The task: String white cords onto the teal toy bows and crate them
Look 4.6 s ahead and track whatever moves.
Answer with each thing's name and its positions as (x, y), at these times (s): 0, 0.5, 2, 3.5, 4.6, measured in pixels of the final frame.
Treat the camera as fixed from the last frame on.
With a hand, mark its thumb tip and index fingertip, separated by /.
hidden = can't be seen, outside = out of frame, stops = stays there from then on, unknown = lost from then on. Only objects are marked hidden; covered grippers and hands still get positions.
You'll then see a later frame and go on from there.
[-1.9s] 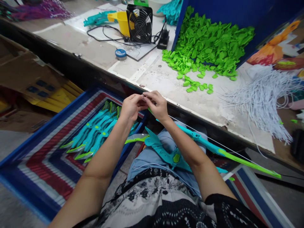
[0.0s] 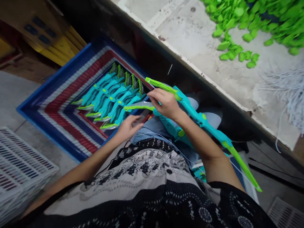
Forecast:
teal toy bow with green tips: (181, 134) (185, 129) (180, 144) (176, 140) (175, 142)
white cord: (164, 139) (158, 145) (152, 138) (163, 120) (166, 143)
left hand: (143, 121)/(143, 117) (145, 131)/(141, 136) (132, 90)/(133, 91) (144, 87)/(148, 90) (133, 77)/(133, 81)
right hand: (153, 96)/(147, 95) (141, 109)/(137, 102) (148, 108)/(146, 98) (149, 55)/(147, 57) (135, 80)/(128, 75)

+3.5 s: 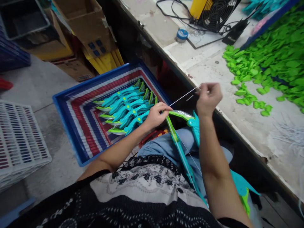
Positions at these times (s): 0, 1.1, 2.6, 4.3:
teal toy bow with green tips: (231, 174) (231, 174) (223, 150) (128, 107)
teal toy bow with green tips: (186, 166) (188, 168) (191, 167) (123, 116)
white cord: hidden hidden (192, 152) (124, 100)
white cord: (183, 142) (185, 166) (172, 158) (117, 105)
left hand: (172, 110)/(174, 113) (167, 101)/(165, 104) (154, 118)/(156, 113) (122, 118)/(118, 113)
right hand: (184, 89)/(181, 90) (167, 103)/(163, 98) (196, 125)/(196, 121) (222, 131)/(222, 129)

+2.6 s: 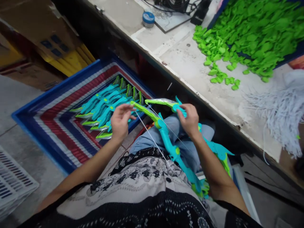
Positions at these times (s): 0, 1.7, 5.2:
teal toy bow with green tips: (200, 130) (109, 109) hidden
teal toy bow with green tips: (177, 152) (106, 120) hidden
white cord: (178, 138) (104, 102) hidden
white cord: (159, 149) (97, 109) hidden
left hand: (133, 114)/(135, 108) (106, 121)/(100, 117) unknown
right hand: (177, 112)/(177, 108) (199, 113)/(200, 111) (190, 177)/(189, 178)

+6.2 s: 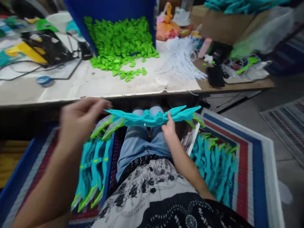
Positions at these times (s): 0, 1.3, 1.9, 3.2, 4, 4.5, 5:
small green plastic cap: hidden (125, 76) (146, 86) (149, 115) (148, 112) hidden hidden
small green plastic cap: hidden hidden hidden hidden (147, 80) (153, 87) (153, 116)

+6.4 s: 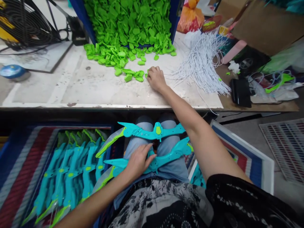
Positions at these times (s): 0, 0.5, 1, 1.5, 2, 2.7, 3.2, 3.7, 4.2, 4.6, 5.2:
teal toy bow with green tips: (152, 162) (160, 154) (160, 156) (159, 156) (161, 156) (160, 158) (161, 161) (161, 160) (161, 158) (160, 159) (156, 161)
small green plastic cap: (148, 75) (165, 99) (162, 157) (161, 157) (162, 157) hidden hidden hidden hidden hidden hidden
small green plastic cap: hidden (151, 74) (151, 74) (151, 74) (151, 74) (154, 86) (163, 96) (162, 162) (161, 165) (161, 158) hidden
left hand: (154, 154)/(153, 144) (163, 152)/(161, 145) (162, 142)/(161, 147) (164, 154)/(163, 151) (161, 158)/(161, 150) (161, 164)/(159, 159) (163, 160)/(160, 161) (163, 155)/(161, 157) (163, 161)/(161, 156) (157, 168)/(167, 162) (169, 149)/(171, 142)
right hand: (148, 76)/(147, 77) (165, 94)/(164, 91) (164, 162)/(160, 158) (161, 160)/(160, 151) (162, 131)/(161, 129) (156, 83)/(154, 82) (161, 98)/(161, 96) (164, 169)/(160, 164) (159, 166)/(161, 149) (178, 134)/(175, 130) (214, 112)/(211, 111)

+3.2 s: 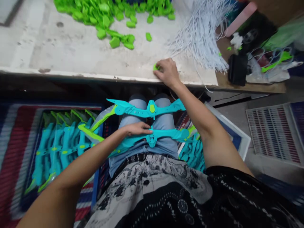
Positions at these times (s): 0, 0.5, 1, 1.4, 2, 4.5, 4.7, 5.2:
teal toy bow with green tips: (152, 137) (152, 136) (152, 135) (152, 136) (147, 136) (142, 141) (144, 139) (151, 140)
white cord: (199, 77) (199, 77) (199, 77) (199, 77) (201, 86) (176, 147) stops
white cord: hidden hidden hidden hidden hidden hidden (204, 66) (212, 98)
small green plastic cap: (155, 68) (152, 137) (152, 139) (152, 132) hidden hidden (147, 138) (154, 138)
left hand: (153, 134)/(150, 137) (154, 130)/(152, 134) (153, 136)/(152, 132) (148, 142)/(157, 137) (160, 124)/(162, 118) (153, 138)/(152, 137) (163, 125)/(161, 122) (187, 129)/(184, 131)
right hand: (153, 71)/(154, 69) (154, 143)/(151, 139) (150, 141)/(152, 126) (169, 109)/(167, 106) (207, 91)/(205, 90) unknown

